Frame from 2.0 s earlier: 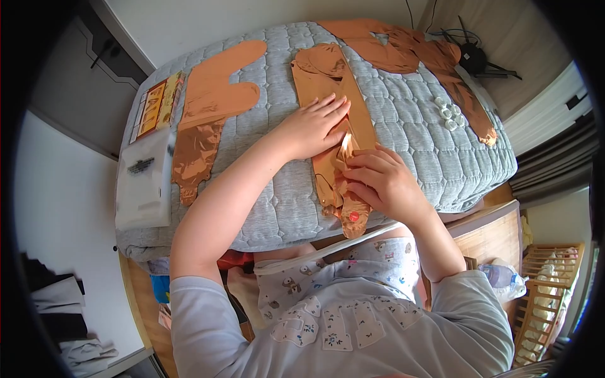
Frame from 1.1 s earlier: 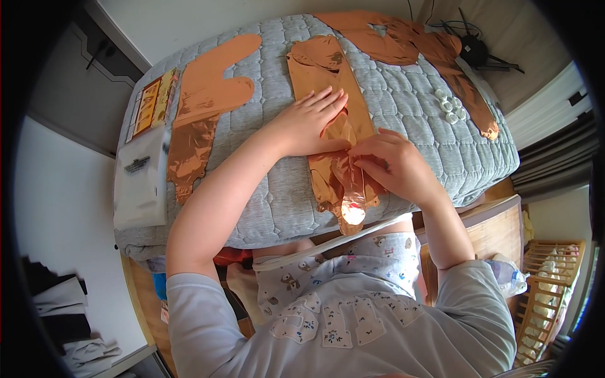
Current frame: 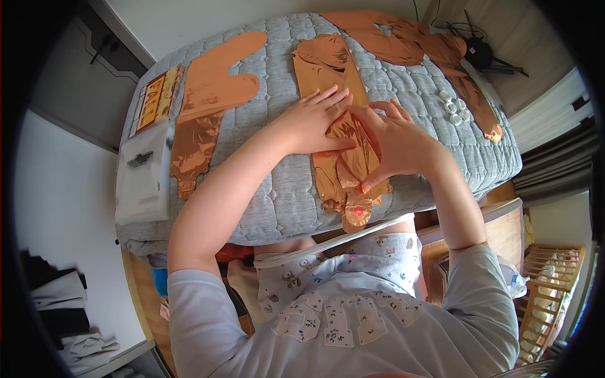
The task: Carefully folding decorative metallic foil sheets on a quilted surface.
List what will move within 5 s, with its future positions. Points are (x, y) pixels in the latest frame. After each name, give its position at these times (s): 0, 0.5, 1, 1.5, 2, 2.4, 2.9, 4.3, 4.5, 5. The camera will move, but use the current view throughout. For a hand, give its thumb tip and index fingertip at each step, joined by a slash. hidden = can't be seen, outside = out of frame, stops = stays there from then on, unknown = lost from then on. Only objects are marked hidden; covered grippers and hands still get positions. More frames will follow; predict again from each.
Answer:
copper foil letter balloon: (343, 128) (341, 128) (347, 126) (345, 151) (340, 155) (341, 160) (342, 159) (339, 127) (338, 126) (343, 156)
right hand: (369, 186)/(351, 106) (375, 203)/(353, 118) (394, 153)/(376, 145) (382, 198)/(367, 179) (379, 198)/(360, 179) (380, 205)/(366, 189) (380, 214)/(371, 183) (358, 160)/(358, 161) (362, 166)/(361, 163) (370, 219)/(364, 201)

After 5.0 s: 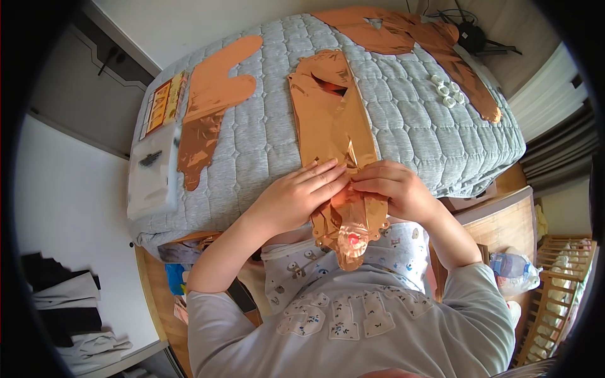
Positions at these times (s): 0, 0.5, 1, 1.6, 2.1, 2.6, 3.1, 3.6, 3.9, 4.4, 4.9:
copper foil letter balloon: (336, 144) (336, 143) (337, 143) (336, 120) (336, 120) (335, 118) (334, 119) (335, 118) stops
left hand: (322, 200)/(346, 177) (326, 198)/(345, 178) (324, 196)/(344, 169) (316, 173)/(301, 132) (311, 169)/(301, 125) (349, 211)/(343, 169) (352, 212)/(351, 173) (351, 209)/(351, 174) (351, 208)/(350, 174) (336, 210)/(346, 176) (340, 217)/(332, 179)
right hand: (367, 203)/(358, 185) (371, 196)/(362, 179) (373, 197)/(360, 182) (354, 155)/(352, 146) (352, 154)/(350, 144) (354, 154)/(351, 141) (381, 167)/(383, 142) (385, 171)/(377, 158) (379, 192)/(361, 174) (379, 196)/(372, 176) (388, 191)/(379, 176)

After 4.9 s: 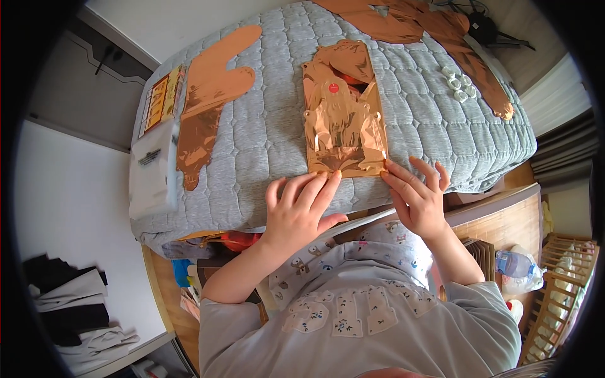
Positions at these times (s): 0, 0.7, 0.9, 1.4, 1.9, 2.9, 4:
copper foil letter balloon: (344, 112) (345, 114) (344, 112) (342, 111) (343, 136) (344, 136) (341, 131)
left hand: (345, 215)/(336, 176) (334, 200)/(315, 153) (325, 182)/(303, 126) (325, 200)/(318, 122) (325, 211)/(329, 152) (318, 188)/(328, 147) (307, 177)/(326, 147)
right hand: (395, 189)/(386, 174) (398, 181)/(393, 168) (394, 178)/(395, 154) (378, 190)/(373, 115) (386, 184)/(370, 147) (389, 179)/(368, 141) (377, 166)/(361, 146)

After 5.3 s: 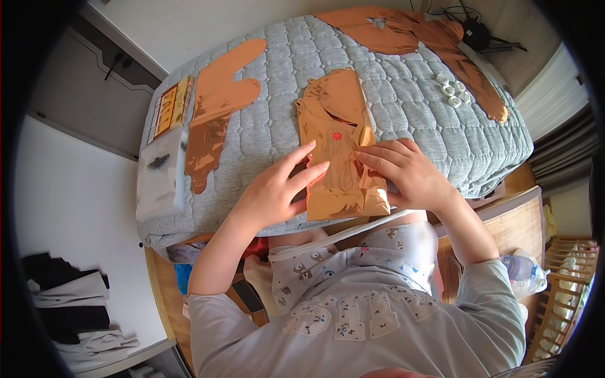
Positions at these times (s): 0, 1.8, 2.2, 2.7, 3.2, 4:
copper foil letter balloon: (340, 146) (339, 147) (338, 142) (334, 113) (335, 116) (339, 145)
left hand: (311, 197)/(323, 161) (309, 195)/(324, 161) (312, 189)/(322, 162) (315, 139)/(296, 113) (316, 157)/(300, 130) (310, 170)/(320, 151)
right hand: (384, 188)/(361, 154) (376, 185)/(359, 158) (368, 175)/(356, 156) (352, 122)/(356, 119) (361, 140)/(361, 132) (371, 174)/(363, 161)

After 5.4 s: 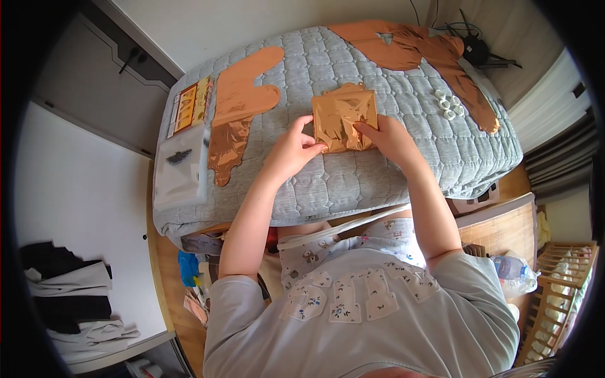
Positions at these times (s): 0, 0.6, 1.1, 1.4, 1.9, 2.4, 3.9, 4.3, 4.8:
left hand: (324, 148)/(310, 119) (328, 129)/(313, 96) (354, 144)/(356, 106) (355, 146)/(357, 108) stops
right hand: (357, 125)/(365, 130) (358, 127)/(368, 126) (370, 130)/(374, 121) (378, 144)/(382, 124) (378, 146)/(381, 129) (375, 132)/(382, 117) (378, 147)/(380, 132) (384, 150)/(383, 134) (383, 175)/(372, 148)

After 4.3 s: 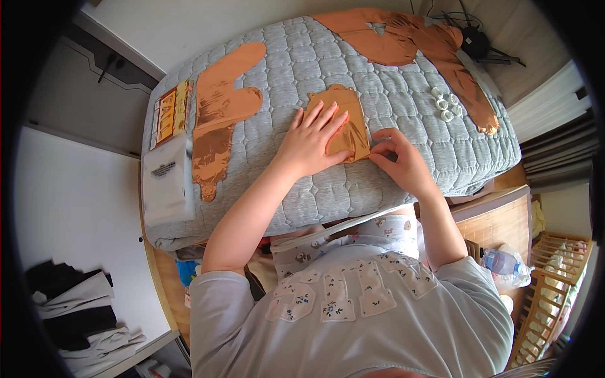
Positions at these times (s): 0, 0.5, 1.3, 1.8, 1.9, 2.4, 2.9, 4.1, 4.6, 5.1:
left hand: (346, 155)/(345, 114) (345, 155)/(346, 113) (347, 154)/(342, 114) (314, 164)/(309, 109) (313, 168)/(307, 109) (311, 155)/(296, 99) (353, 142)/(330, 104) (352, 147)/(330, 106) (349, 139)/(331, 103) (347, 136)/(329, 102)
right hand: (375, 157)/(375, 138) (375, 183)/(363, 155) (361, 156)/(351, 112) stops

